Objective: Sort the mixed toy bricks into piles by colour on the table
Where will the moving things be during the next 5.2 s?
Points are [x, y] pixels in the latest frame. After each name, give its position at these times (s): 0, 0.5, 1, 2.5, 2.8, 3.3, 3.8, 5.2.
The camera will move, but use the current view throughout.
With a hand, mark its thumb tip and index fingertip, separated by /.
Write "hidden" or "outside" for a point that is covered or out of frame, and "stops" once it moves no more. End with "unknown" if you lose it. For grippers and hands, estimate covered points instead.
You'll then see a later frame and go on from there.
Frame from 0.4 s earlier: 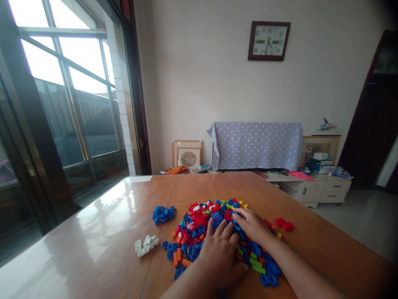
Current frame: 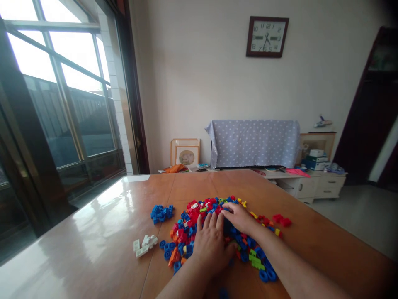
left hand: [238, 246]/[224, 215] [231, 239]/[223, 223] [227, 237]/[223, 222] [224, 237]/[223, 231] [211, 226]/[212, 222] [201, 216]/[203, 211] [201, 209]/[203, 207] [192, 213]/[192, 213]
right hand: [223, 211]/[221, 206] [250, 213]/[247, 208] [242, 228]/[245, 219] [237, 214]/[234, 210] [225, 221]/[222, 212] [217, 220]/[214, 212] [224, 218]/[220, 213] [225, 225]/[221, 218]

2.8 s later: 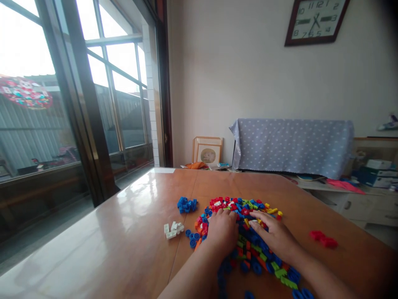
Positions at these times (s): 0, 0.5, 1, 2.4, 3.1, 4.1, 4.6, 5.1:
small white brick: [218, 203] [224, 205] [231, 206] [224, 203] hidden hidden hidden hidden
left hand: [238, 225]/[238, 221] [228, 213]/[230, 208] [228, 206]/[230, 204] [218, 209]/[218, 208] unknown
right hand: [253, 223]/[249, 214] [244, 220]/[240, 212] [253, 219]/[248, 214] [252, 227]/[247, 219] [258, 220]/[253, 214] [257, 222]/[253, 216] [255, 221]/[252, 216] [253, 216]/[250, 212]

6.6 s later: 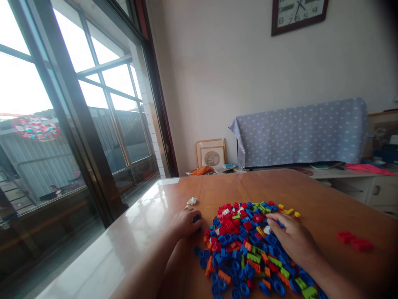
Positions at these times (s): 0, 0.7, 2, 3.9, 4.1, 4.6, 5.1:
bunch of blue bricks: [196, 219] [181, 248] [174, 251] stops
left hand: [201, 223]/[202, 219] [188, 247]/[189, 241] [244, 219]/[239, 213] unknown
right hand: [271, 221]/[267, 218] [272, 224]/[267, 220] [275, 222]/[268, 219] [274, 218]/[269, 217] [275, 218]/[269, 218] [281, 217]/[273, 218] [282, 217]/[275, 218]

